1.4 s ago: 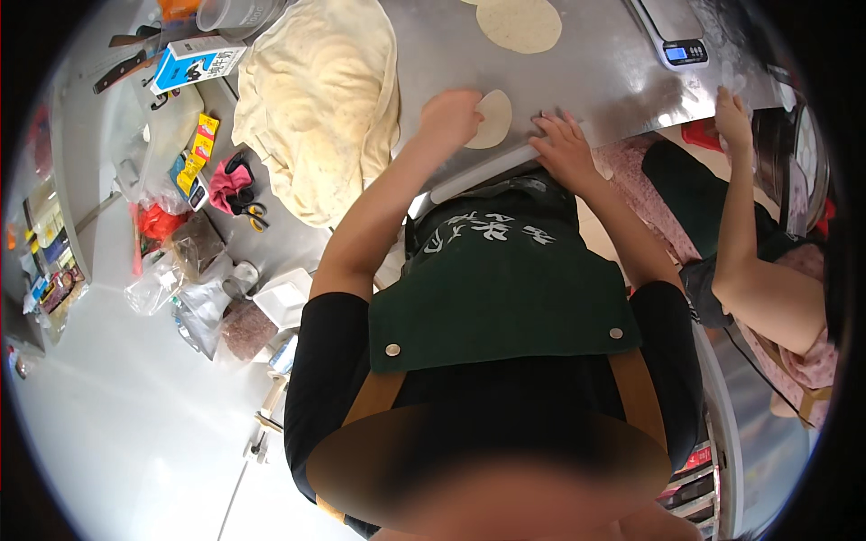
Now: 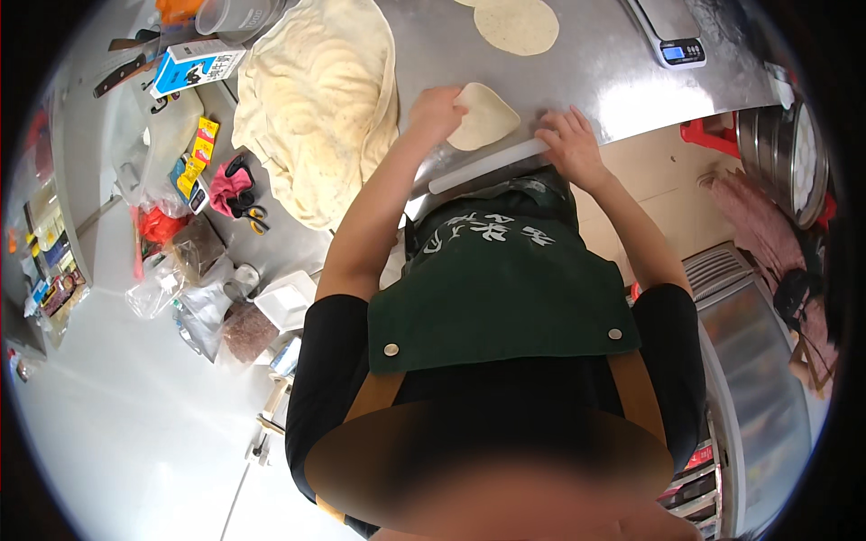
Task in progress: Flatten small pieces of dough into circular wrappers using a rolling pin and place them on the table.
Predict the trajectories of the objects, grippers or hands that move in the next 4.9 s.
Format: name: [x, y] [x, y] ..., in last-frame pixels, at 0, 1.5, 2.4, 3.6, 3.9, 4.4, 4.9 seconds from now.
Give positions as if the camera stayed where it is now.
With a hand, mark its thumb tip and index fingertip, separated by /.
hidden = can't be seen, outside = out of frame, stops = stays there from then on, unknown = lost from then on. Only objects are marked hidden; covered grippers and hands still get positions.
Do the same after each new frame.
white rolling pin: [511, 154] [502, 147] [494, 146] [543, 169] [545, 151] [545, 127] [518, 92]
round dough wrapper: [482, 116] [478, 110] [473, 105] [521, 26] stops
left hand: [462, 109]/[459, 102] [454, 109]/[450, 101] [455, 110]/[453, 105] [552, 51]/[538, 49] outside outside [364, 145]/[363, 143]
right hand: [547, 153]/[542, 134] [535, 142]/[530, 124] [516, 134]/[523, 98] [578, 181]/[582, 164] [582, 165]/[585, 148] [584, 145]/[589, 128] [546, 131]/[557, 123]

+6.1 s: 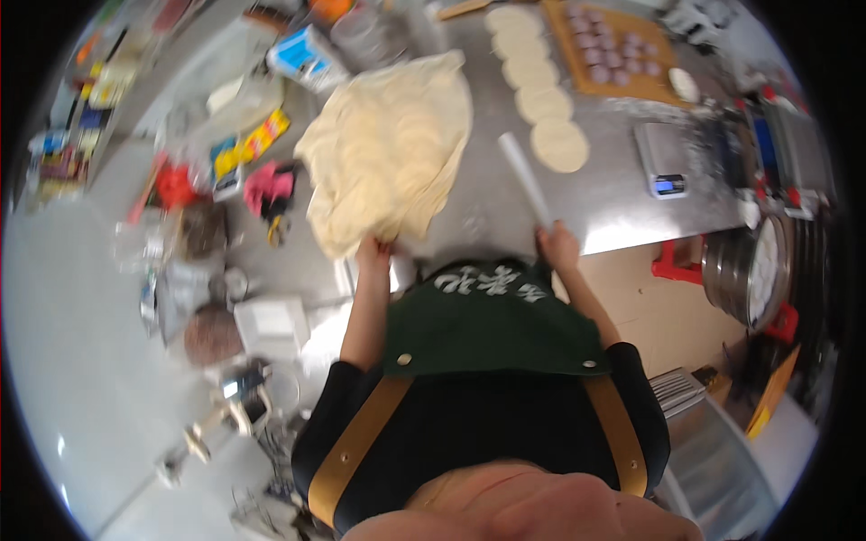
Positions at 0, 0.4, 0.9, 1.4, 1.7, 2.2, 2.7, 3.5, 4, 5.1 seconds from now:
white rolling pin: [532, 192] [527, 190] [526, 192] [524, 193] [523, 193] [526, 193] [524, 192] [527, 190] [531, 190] [548, 226]
round dough wrapper: hidden [423, 202] [423, 202] [422, 204] [427, 203] [481, 199] [481, 199] [481, 199] [482, 200] [502, 199]
cream cloth: [384, 156] [381, 137] [381, 145] [381, 145] [381, 145] [381, 145] [382, 149] [383, 158] [380, 165] [380, 165]
left hand: [375, 230]/[377, 229] [328, 184]/[331, 183] [412, 204]/[402, 204] [410, 205]/[398, 208] [432, 218]/[427, 215] [417, 199]/[407, 181] [398, 219]/[396, 215] [324, 255]/[325, 246] [472, 205]/[476, 187] [496, 191]/[496, 182]
right hand: [537, 229]/[552, 232] [536, 229]/[553, 232] [535, 231]/[552, 232] [534, 232]/[549, 233] [533, 234]/[547, 232] [533, 232]/[547, 234] [534, 232]/[547, 230] [534, 230]/[549, 231] [536, 233]/[550, 235] [556, 273]/[566, 264]

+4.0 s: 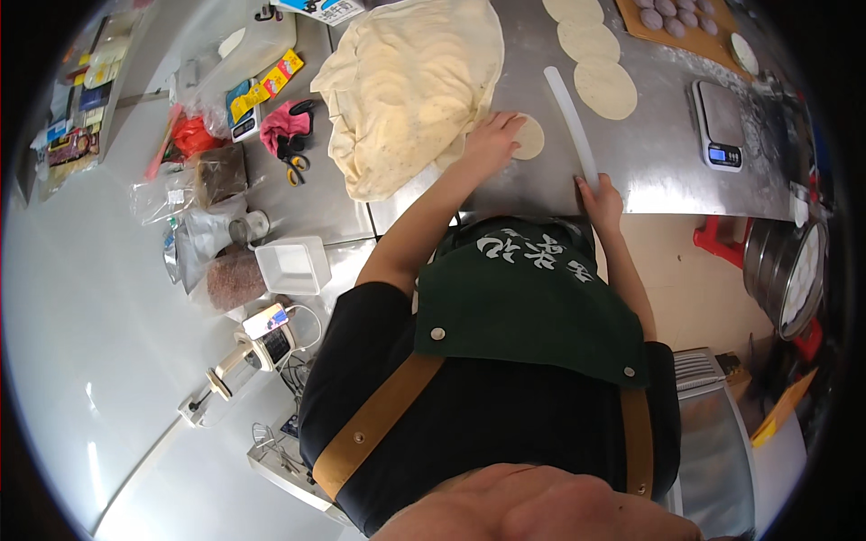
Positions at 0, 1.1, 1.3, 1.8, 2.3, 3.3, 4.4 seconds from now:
white rolling pin: [578, 131] [593, 174] [600, 214] [572, 163] [571, 169] [576, 181] [567, 170]
round dough wrapper: [521, 137] [545, 138] [549, 147] [550, 148] [549, 150] [540, 155] [541, 153]
left hand: [510, 140]/[515, 121] [539, 128]/[538, 119] [544, 136]/[547, 128] [530, 134]/[536, 123] [533, 135]/[538, 126] [527, 146]/[525, 138] [542, 143]/[539, 135]
right hand: [579, 179]/[595, 184] [596, 226]/[609, 218] [631, 223]/[632, 210] [596, 168]/[597, 153] [576, 139]/[594, 120] [583, 191]/[582, 172] [566, 148]/[584, 122]

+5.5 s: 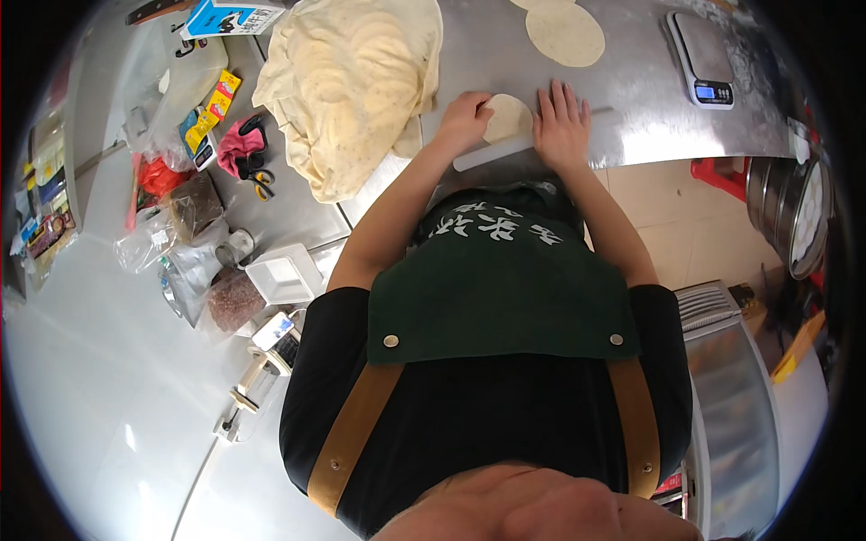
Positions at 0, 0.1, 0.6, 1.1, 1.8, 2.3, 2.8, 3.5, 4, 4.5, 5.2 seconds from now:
white rolling pin: [533, 138] [536, 132] [536, 145] [544, 144] [539, 144] [543, 157] [526, 137] [523, 132] [543, 163] [526, 136] [527, 145]
left hand: [491, 111]/[488, 98] [494, 108]/[492, 95] [502, 113]/[502, 104] [486, 113]/[486, 102] [498, 104]/[499, 92] [505, 125]/[506, 115] [473, 116]/[475, 108] [494, 109]/[491, 98] [490, 127]/[490, 117] [475, 119]/[476, 108] [492, 117]/[490, 109]
right hand: [537, 114]/[544, 89] [534, 108]/[544, 82] [538, 133]/[552, 104] [554, 152]/[552, 132] [534, 112]/[550, 87] [548, 162]/[551, 134] [534, 143]/[535, 125] [525, 100]/[538, 71] [552, 169]/[547, 152] [526, 119]/[532, 96] [525, 130]/[535, 96]

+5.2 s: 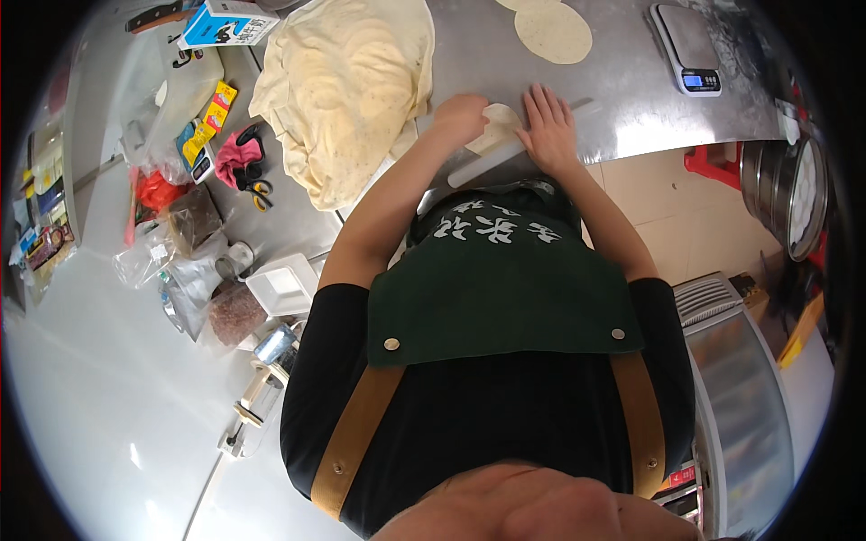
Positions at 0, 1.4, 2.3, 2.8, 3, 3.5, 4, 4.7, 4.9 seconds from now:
white rolling pin: [522, 143] [511, 134] [501, 144] [505, 152] [504, 136] [531, 169] [507, 145] [509, 150] [520, 168]
left hand: [487, 118]/[484, 111] [491, 118]/[486, 108] [459, 133]/[455, 123] [479, 112]/[469, 102] [482, 118]/[469, 103] [479, 130]/[472, 109] [478, 110]/[473, 106] [486, 121]/[481, 110] [488, 132]/[486, 125]
right hand: [519, 129]/[528, 95] [518, 103]/[524, 72] [513, 137]/[519, 118] [516, 136]/[524, 108] [508, 109]/[519, 78] [551, 174]/[547, 158] [513, 117]/[521, 95] [515, 133]/[523, 102] [540, 172]/[536, 153]

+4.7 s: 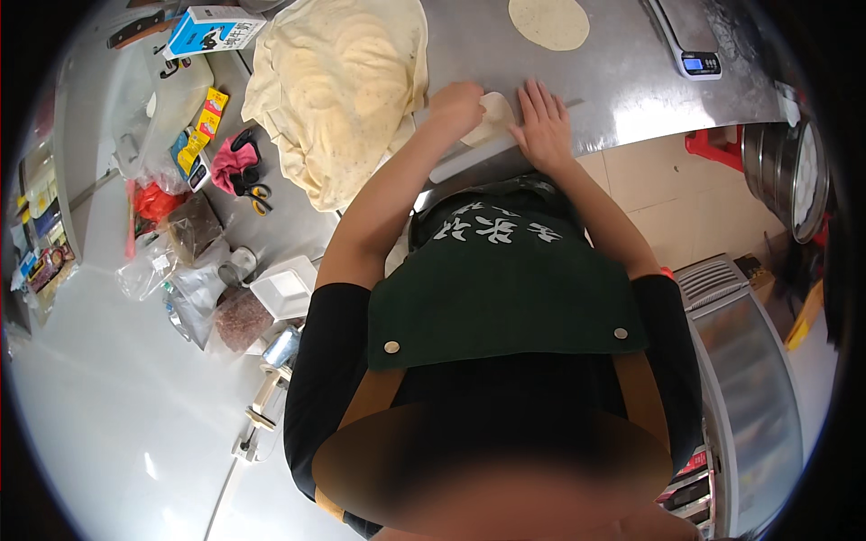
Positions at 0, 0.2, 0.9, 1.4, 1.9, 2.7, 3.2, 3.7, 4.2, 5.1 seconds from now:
white rolling pin: [509, 141] [521, 158] [509, 137] [516, 145] [505, 131] [516, 145] [500, 130] [494, 120] [505, 140] [497, 136]
left hand: [484, 112]/[478, 101] [486, 123]/[484, 116] [468, 105]/[468, 96] [486, 113]/[481, 101] [468, 105]/[467, 96] [487, 110]/[483, 98] [459, 111]/[457, 99] [472, 101]/[470, 90] [473, 107]/[469, 95] [475, 99]/[474, 90]
right hand: [514, 123]/[521, 91] [542, 161]/[536, 142] [520, 109]/[523, 84] [532, 140]/[530, 105] [539, 124]/[531, 106] [537, 137]/[536, 107] [527, 127]/[522, 106] [495, 81]/[498, 49] [519, 127]/[521, 93] [514, 109]/[518, 83]

